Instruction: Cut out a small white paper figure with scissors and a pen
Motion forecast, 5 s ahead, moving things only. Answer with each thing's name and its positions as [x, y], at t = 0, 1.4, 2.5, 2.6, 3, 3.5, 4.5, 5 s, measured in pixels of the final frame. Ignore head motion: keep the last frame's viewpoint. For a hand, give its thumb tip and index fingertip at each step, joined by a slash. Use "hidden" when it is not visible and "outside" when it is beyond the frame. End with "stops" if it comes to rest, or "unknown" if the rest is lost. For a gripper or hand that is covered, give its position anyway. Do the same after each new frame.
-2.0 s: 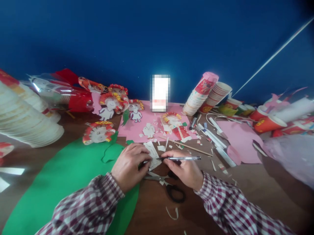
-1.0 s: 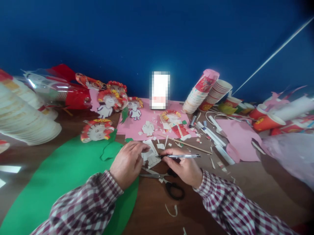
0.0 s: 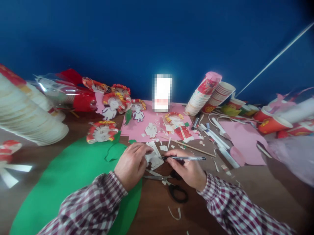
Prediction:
black and silver pen: [186, 158] [197, 152] [197, 149] stops
small white cut-out paper figure: [151, 130] [151, 130] [151, 130] [151, 130] [151, 130] [151, 129] [152, 144] [154, 155]
left hand: [143, 157]/[154, 152] [112, 204]/[115, 191] [137, 154]/[138, 151] [143, 142]/[143, 140] [150, 125]/[146, 122] [152, 122]/[148, 118] unknown
right hand: [170, 159]/[166, 156] [190, 145]/[188, 139] [193, 140]/[190, 136] stops

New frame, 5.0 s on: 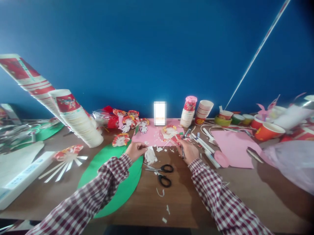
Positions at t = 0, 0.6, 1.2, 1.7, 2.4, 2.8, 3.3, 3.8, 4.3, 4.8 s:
black and silver pen: [182, 150] [182, 150] [182, 151] [182, 151] [182, 150] [171, 155] [166, 166] [166, 168] [162, 168] [163, 170]
black-handled scissors: [159, 173] [159, 173] [159, 173] [159, 173] [159, 173] [159, 173] [159, 173] [158, 178] [147, 191] [137, 184]
white piece of cup paper: [152, 158] [152, 158] [152, 158] [152, 158] [152, 158] [152, 158] [152, 158] [147, 158] [146, 159] [135, 155]
left hand: [149, 149]/[148, 148] [148, 147]/[147, 146] [148, 147]/[148, 146] [144, 148]/[146, 147] [156, 172]/[156, 161] [141, 153]/[143, 151] [153, 172]/[156, 170] [156, 179]/[155, 181] [153, 182]/[147, 182] [138, 177]/[135, 178]
right hand: [178, 145]/[177, 143] [178, 145]/[177, 143] [178, 145]/[177, 142] [178, 145]/[177, 143] [177, 144]/[176, 142] [168, 149]/[164, 145] [159, 160]/[154, 157] [158, 165]/[152, 161] [155, 165]/[149, 160] [154, 165]/[151, 161]

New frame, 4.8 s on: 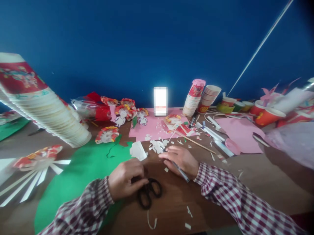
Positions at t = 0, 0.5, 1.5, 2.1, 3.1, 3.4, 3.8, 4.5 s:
black and silver pen: [177, 166] [177, 165] [183, 154] [190, 152] [182, 161] [178, 167] [177, 167] [175, 167]
small white cut-out paper figure: [158, 146] [162, 146] [175, 151] [176, 153] [163, 154] [162, 155] stops
white piece of cup paper: [139, 151] [145, 152] [158, 159] [163, 158] [163, 164] stops
left hand: [146, 179]/[143, 181] [143, 168]/[143, 161] [154, 173]/[157, 170] [163, 177]/[163, 173] [150, 161]/[154, 159] [149, 160]/[153, 156] [150, 159]/[153, 155] [151, 162]/[157, 159]
right hand: [165, 161]/[160, 157] [169, 160]/[165, 157] [176, 157]/[175, 147] [184, 151]/[180, 145] [172, 153]/[168, 151] [169, 158]/[164, 157] [169, 159]/[164, 158] [167, 160]/[163, 159]

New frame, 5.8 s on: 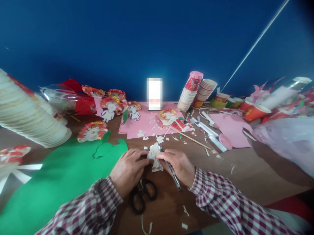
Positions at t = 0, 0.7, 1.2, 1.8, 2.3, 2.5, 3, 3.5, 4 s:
black and silver pen: [170, 167] [171, 167] [171, 167] [170, 166] [170, 165] [172, 165] [171, 185] [169, 183] [169, 183]
right hand: [162, 160]/[156, 159] [163, 159]/[156, 158] [164, 158]/[156, 156] [164, 158]/[157, 157] [164, 157]/[157, 154] [164, 157]/[159, 155] [161, 182]/[155, 179] [160, 180]/[154, 177] [160, 180]/[154, 176]

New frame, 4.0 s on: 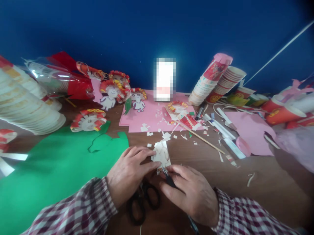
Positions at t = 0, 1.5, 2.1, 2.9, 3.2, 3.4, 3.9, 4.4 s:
left hand: [149, 166]/[161, 164] [151, 167]/[160, 162] [139, 162]/[155, 149] [145, 162]/[159, 162] [146, 163]/[158, 164] [147, 164]/[159, 163] [146, 164]/[159, 163] [145, 163]/[159, 160]
right hand: [165, 188]/[157, 183] [168, 178]/[163, 175] stops

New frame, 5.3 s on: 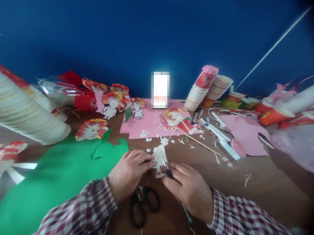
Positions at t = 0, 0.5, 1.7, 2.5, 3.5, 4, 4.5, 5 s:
left hand: [145, 167]/[158, 164] [145, 169]/[159, 165] [143, 164]/[157, 165] [153, 163]/[165, 162] [154, 166]/[166, 165] [146, 159]/[161, 150] stops

